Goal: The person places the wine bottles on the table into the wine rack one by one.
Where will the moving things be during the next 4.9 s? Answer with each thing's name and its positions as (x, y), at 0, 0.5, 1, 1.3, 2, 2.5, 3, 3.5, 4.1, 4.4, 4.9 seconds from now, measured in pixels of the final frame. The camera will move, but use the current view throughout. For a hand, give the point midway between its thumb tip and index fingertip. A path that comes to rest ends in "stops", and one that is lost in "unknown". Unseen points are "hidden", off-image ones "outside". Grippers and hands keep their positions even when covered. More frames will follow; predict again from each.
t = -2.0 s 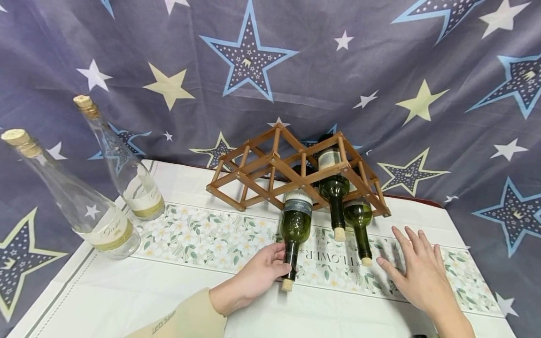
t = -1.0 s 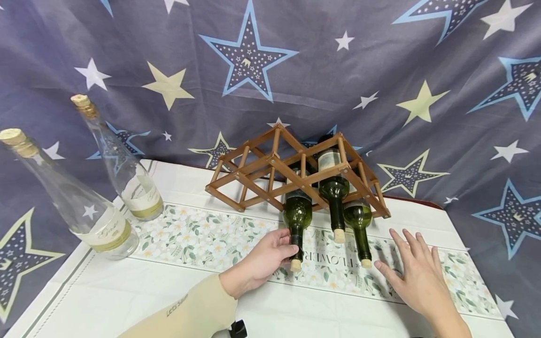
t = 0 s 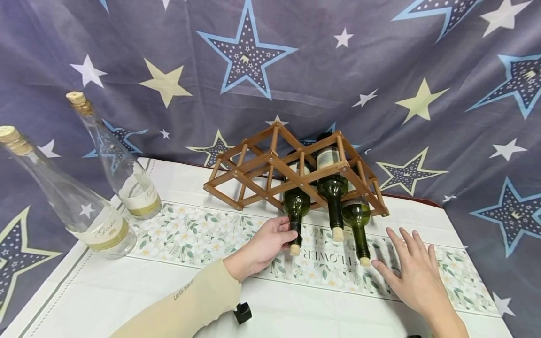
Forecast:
left hand: (286, 226) (286, 224) (284, 222) (280, 221) (263, 222) (244, 224) (219, 226) (182, 220) (122, 216) (89, 213) (78, 206)

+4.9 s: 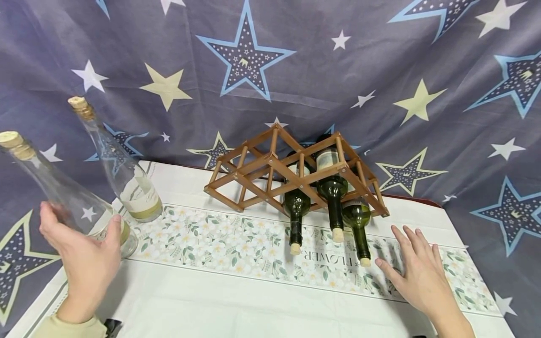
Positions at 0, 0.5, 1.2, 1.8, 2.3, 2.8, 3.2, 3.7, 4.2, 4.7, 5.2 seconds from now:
clear glass bottle with cork: (81, 207) (82, 208) (94, 205) (126, 198) (148, 198) (169, 195) (182, 190) (197, 188) (209, 189) (217, 189) (225, 192)
left hand: (79, 208) (85, 207) (101, 205) (135, 201) (156, 200) (178, 197) (193, 195) (209, 192) (221, 193) (231, 194) (240, 196)

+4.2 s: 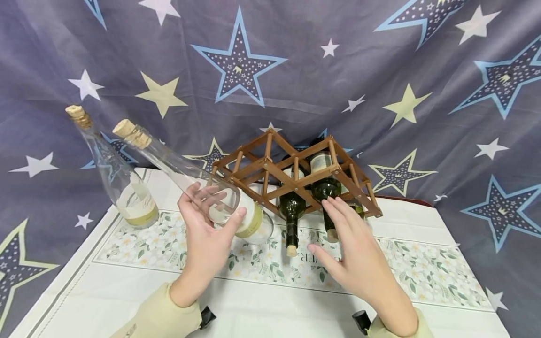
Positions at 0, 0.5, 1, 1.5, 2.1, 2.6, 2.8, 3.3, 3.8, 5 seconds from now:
clear glass bottle with cork: (205, 192) (214, 192) (221, 194) (228, 197) (234, 199) (244, 201) (248, 203) (254, 204) (260, 205) (253, 225)
left hand: (217, 196) (227, 197) (236, 198) (240, 201) (244, 203) (248, 206) (247, 207) (242, 215) (235, 222) (241, 223)
right hand: (308, 223) (286, 224) (272, 224) (272, 222) (279, 221) (292, 218) (295, 217) (301, 215) (309, 215) (305, 221)

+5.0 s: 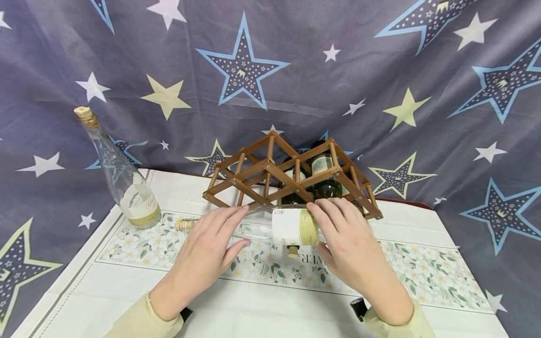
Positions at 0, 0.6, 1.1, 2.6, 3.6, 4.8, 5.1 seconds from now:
clear glass bottle with cork: (256, 225) (252, 231) (248, 233) (223, 237) (200, 241) (197, 236) (197, 235)
left hand: (244, 223) (241, 228) (238, 230) (204, 240) (180, 248) (176, 245) (177, 244)
right hand: (307, 221) (303, 223) (298, 224) (354, 223) (380, 225) (380, 231) (377, 235)

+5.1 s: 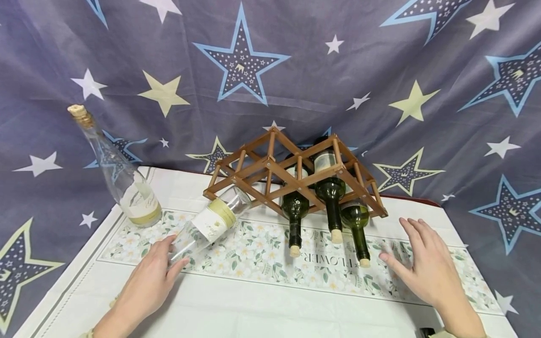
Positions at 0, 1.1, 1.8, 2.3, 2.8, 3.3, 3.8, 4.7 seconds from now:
clear glass bottle with cork: (197, 235) (205, 238) (213, 239) (218, 234) (224, 228) (226, 225) (229, 219) (234, 205)
left hand: (177, 244) (185, 251) (193, 252) (199, 246) (205, 241) (207, 242) (212, 237) (216, 224)
right hand: (382, 235) (379, 241) (376, 242) stops

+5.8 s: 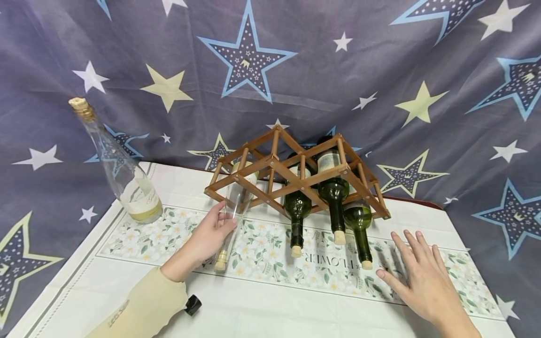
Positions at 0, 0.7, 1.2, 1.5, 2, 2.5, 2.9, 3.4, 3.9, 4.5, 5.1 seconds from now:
left hand: (223, 209) (224, 208) (225, 207) (226, 206) (226, 204) (225, 205) (225, 205) (223, 205) (211, 204) (194, 203) (169, 199)

